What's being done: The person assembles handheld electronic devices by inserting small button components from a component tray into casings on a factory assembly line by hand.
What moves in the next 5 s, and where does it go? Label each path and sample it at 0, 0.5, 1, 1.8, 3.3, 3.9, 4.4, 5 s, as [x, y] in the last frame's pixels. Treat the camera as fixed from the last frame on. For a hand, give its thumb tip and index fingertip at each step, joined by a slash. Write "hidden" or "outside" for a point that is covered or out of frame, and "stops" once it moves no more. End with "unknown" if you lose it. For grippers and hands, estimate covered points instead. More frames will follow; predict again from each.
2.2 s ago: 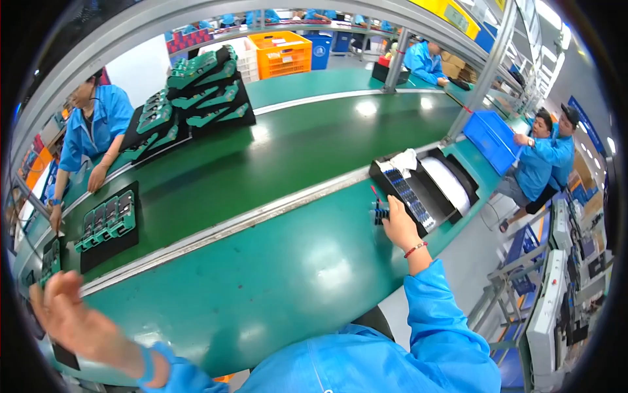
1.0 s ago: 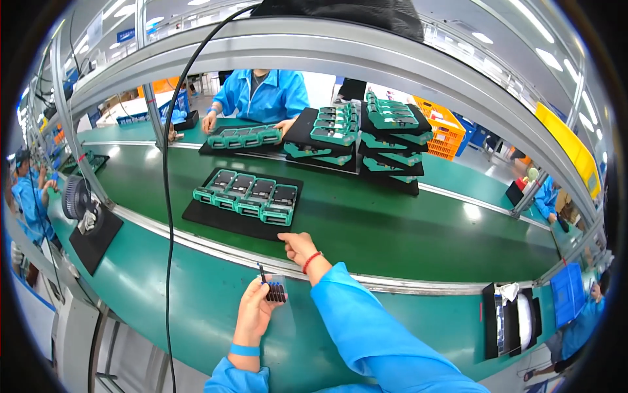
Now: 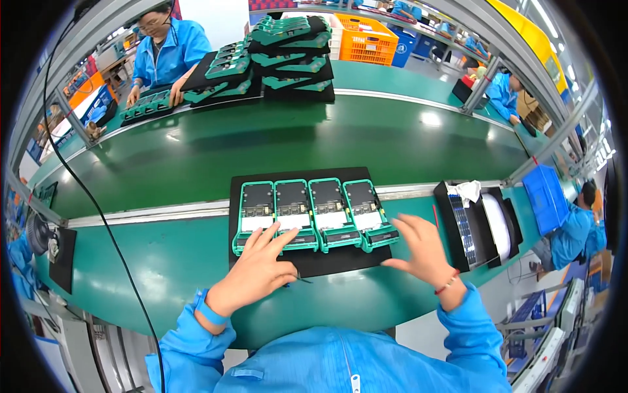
clear film sheet of small black strips with blue tabs: [297, 279] [285, 273] [274, 281] [256, 295] [262, 257] [271, 288] [255, 287] [248, 275]
green handheld terminal casing: [255, 214] [256, 217] [243, 148] [240, 237] [256, 219] stops
green handheld terminal casing: [294, 213] [295, 215] [244, 211] [289, 254] [294, 218] stops
green handheld terminal casing: [333, 212] [332, 213] [376, 195] [332, 216] stops
green handheld terminal casing: [369, 212] [366, 207] [381, 147] [364, 202] stops
left hand: [291, 280]/[289, 277] [283, 266]/[287, 259] [202, 181]/[215, 175] [244, 281]/[254, 284] [246, 240]/[258, 243] [264, 274]/[261, 276] [254, 284]/[245, 281] [241, 266]/[235, 267]
right hand: [388, 259]/[397, 223] [344, 254]/[340, 227] [420, 158]/[404, 165] [291, 298]/[282, 257] [344, 253]/[366, 210] [280, 270]/[279, 264] [267, 238]/[269, 235] [273, 236]/[276, 222]

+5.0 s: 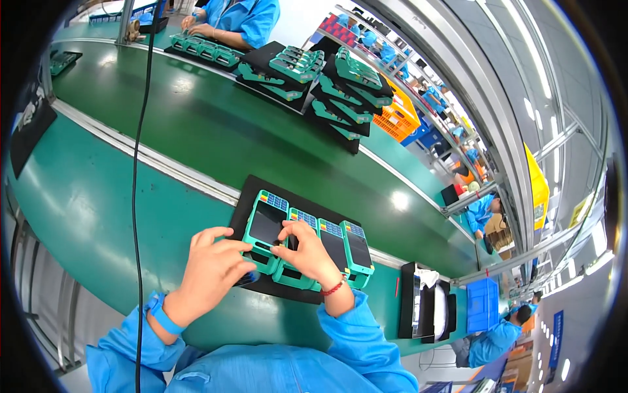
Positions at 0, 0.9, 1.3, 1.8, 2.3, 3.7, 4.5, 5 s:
clear film sheet of small black strips with blue tabs: [249, 277] [285, 265] [293, 271] [264, 265] [293, 295] [318, 296] [333, 299] [345, 302]
left hand: [246, 266]/[238, 264] [290, 274]/[291, 263] [292, 274]/[293, 271] [264, 276]/[256, 282] [281, 300]/[271, 294] [310, 302]/[301, 297] [325, 298]/[319, 298] [335, 305]/[332, 301]
right hand: [274, 248]/[281, 237] [291, 299]/[285, 284] [301, 283]/[301, 272] [326, 281]/[332, 277] [307, 269]/[313, 264] [335, 274]/[342, 272] [342, 301]/[345, 293] [365, 270]/[367, 269]

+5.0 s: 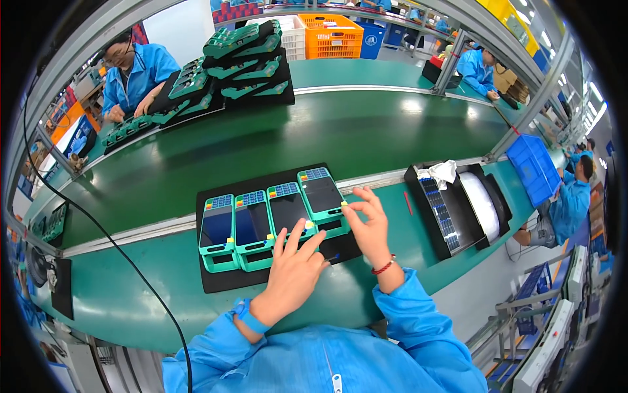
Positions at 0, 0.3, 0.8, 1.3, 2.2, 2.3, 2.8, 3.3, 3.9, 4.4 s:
clear film sheet of small black strips with blue tabs: [332, 259] [335, 244] [288, 259] [192, 273] [189, 232] [181, 238] [193, 249] [190, 252] [195, 252] [198, 247]
black foam mat: [275, 230] [275, 230] [275, 230] [275, 230] [323, 145] [391, 137] stops
green handheld terminal casing: [218, 232] [218, 232] [218, 232] [218, 232] [264, 132] [378, 138] stops
green handheld terminal casing: [252, 229] [252, 229] [252, 229] [252, 229] [319, 136] [392, 132] stops
green handheld terminal casing: [289, 213] [289, 213] [289, 213] [289, 213] [344, 137] [408, 128] stops
green handheld terminal casing: [322, 199] [322, 199] [320, 199] [315, 197] [368, 134] [419, 119] stops
left hand: [322, 267]/[316, 265] [329, 251]/[320, 250] [278, 251]/[276, 254] [182, 270]/[194, 262] [183, 236]/[196, 243] [179, 240]/[191, 244] [187, 246]/[197, 252] [186, 250]/[191, 242] [190, 249]/[194, 246] [196, 248]/[198, 241]
right hand: [343, 212]/[346, 209] [341, 212]/[349, 202] [328, 219]/[341, 193] [313, 241]/[324, 214] [309, 155]/[299, 169] [278, 157]/[280, 161] [268, 148]/[273, 142] [292, 92]/[294, 97] [287, 99]/[288, 101] [284, 103]/[284, 106]

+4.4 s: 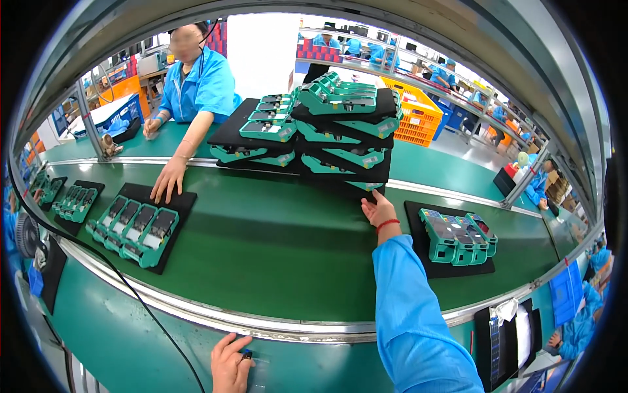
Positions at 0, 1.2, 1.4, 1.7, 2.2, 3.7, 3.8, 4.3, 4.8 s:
clear film sheet of small black strips with blue tabs: [249, 360] [320, 295] [325, 290] [325, 305] [331, 304] outside outside hidden hidden
tall stack of black foam mats with green casings: [345, 133] [361, 192] [368, 197] [371, 212] [371, 228] outside outside hidden outside
left hand: [246, 360]/[249, 352] [302, 278]/[315, 286] [297, 269]/[312, 272] [296, 272]/[309, 275] [310, 278]/[319, 285] outside unknown
right hand: [374, 192]/[371, 195] [373, 279]/[372, 280] [370, 298]/[369, 298] [365, 328]/[360, 334] [392, 161]/[392, 146] outside/[139, 372] outside/[146, 375] [412, 283]/[395, 281] [348, 315]/[336, 314]

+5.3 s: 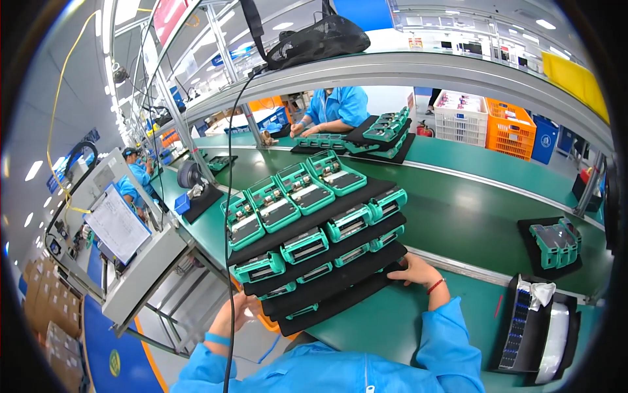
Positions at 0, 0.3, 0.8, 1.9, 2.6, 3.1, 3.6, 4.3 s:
clear film sheet of small black strips with blue tabs: [245, 307] hidden hidden hidden hidden hidden hidden [365, 312]
tall stack of black foam mats with green casings: [316, 241] [315, 240] [314, 247] [282, 242] [275, 248] [276, 250] [271, 251] [305, 232]
black foam mat: [306, 188] [306, 188] [306, 188] [306, 188] [358, 193] [416, 208] [484, 220] [484, 220]
green handheld terminal casing: [282, 184] [282, 184] [282, 184] [282, 184] [282, 184] [282, 184] [282, 184] [435, 222]
green handheld terminal casing: hidden hidden hidden hidden [337, 189] [395, 203] [476, 222] [476, 222]
green handheld terminal casing: [310, 191] [310, 191] [310, 191] [310, 191] [337, 175] [388, 188] [466, 206] [466, 206]
green handheld terminal casing: [324, 197] [324, 197] [324, 197] [324, 197] [334, 165] [380, 175] [455, 190] [455, 190]
left hand: [245, 294]/[253, 295] [252, 274]/[264, 275] [256, 304]/[260, 292] [241, 282]/[244, 276] [244, 283]/[248, 278] [243, 285]/[248, 279] [246, 306]/[250, 300] [365, 315]/[370, 318]
right hand: [390, 275]/[394, 256] [379, 271]/[386, 245] [378, 259]/[383, 244] [344, 243]/[345, 234] [382, 195]/[391, 196] [448, 204]/[455, 206] [440, 196]/[439, 197] [446, 233]/[447, 237]

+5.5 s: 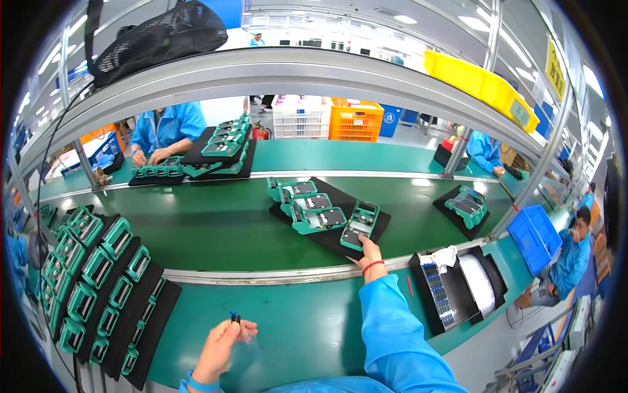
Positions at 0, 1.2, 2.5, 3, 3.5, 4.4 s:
clear film sheet of small black strips with blue tabs: [238, 322] hidden [209, 302] [244, 298] [269, 306] [240, 285]
black foam mat: [332, 222] [297, 277] [297, 277] [297, 277] [308, 273] [286, 269]
green handheld terminal casing: [360, 226] [346, 269] [346, 268] [363, 248] [353, 261] [340, 264]
green handheld terminal casing: [319, 220] [249, 297] [244, 293] [244, 293] [261, 289] [242, 281]
green handheld terminal casing: [306, 204] [284, 305] [276, 297] stops
green handheld terminal casing: [293, 190] [315, 299] [310, 281] stops
left hand: [236, 324]/[248, 329] [265, 363]/[260, 357] [208, 306]/[222, 308] [244, 301]/[257, 304] [266, 309]/[277, 308] [235, 287]/[247, 290]
right hand: [359, 232]/[356, 234] [305, 345]/[295, 317] [318, 233]/[332, 233] [382, 264]/[382, 261] [353, 297]/[355, 293] [328, 304]/[356, 263]

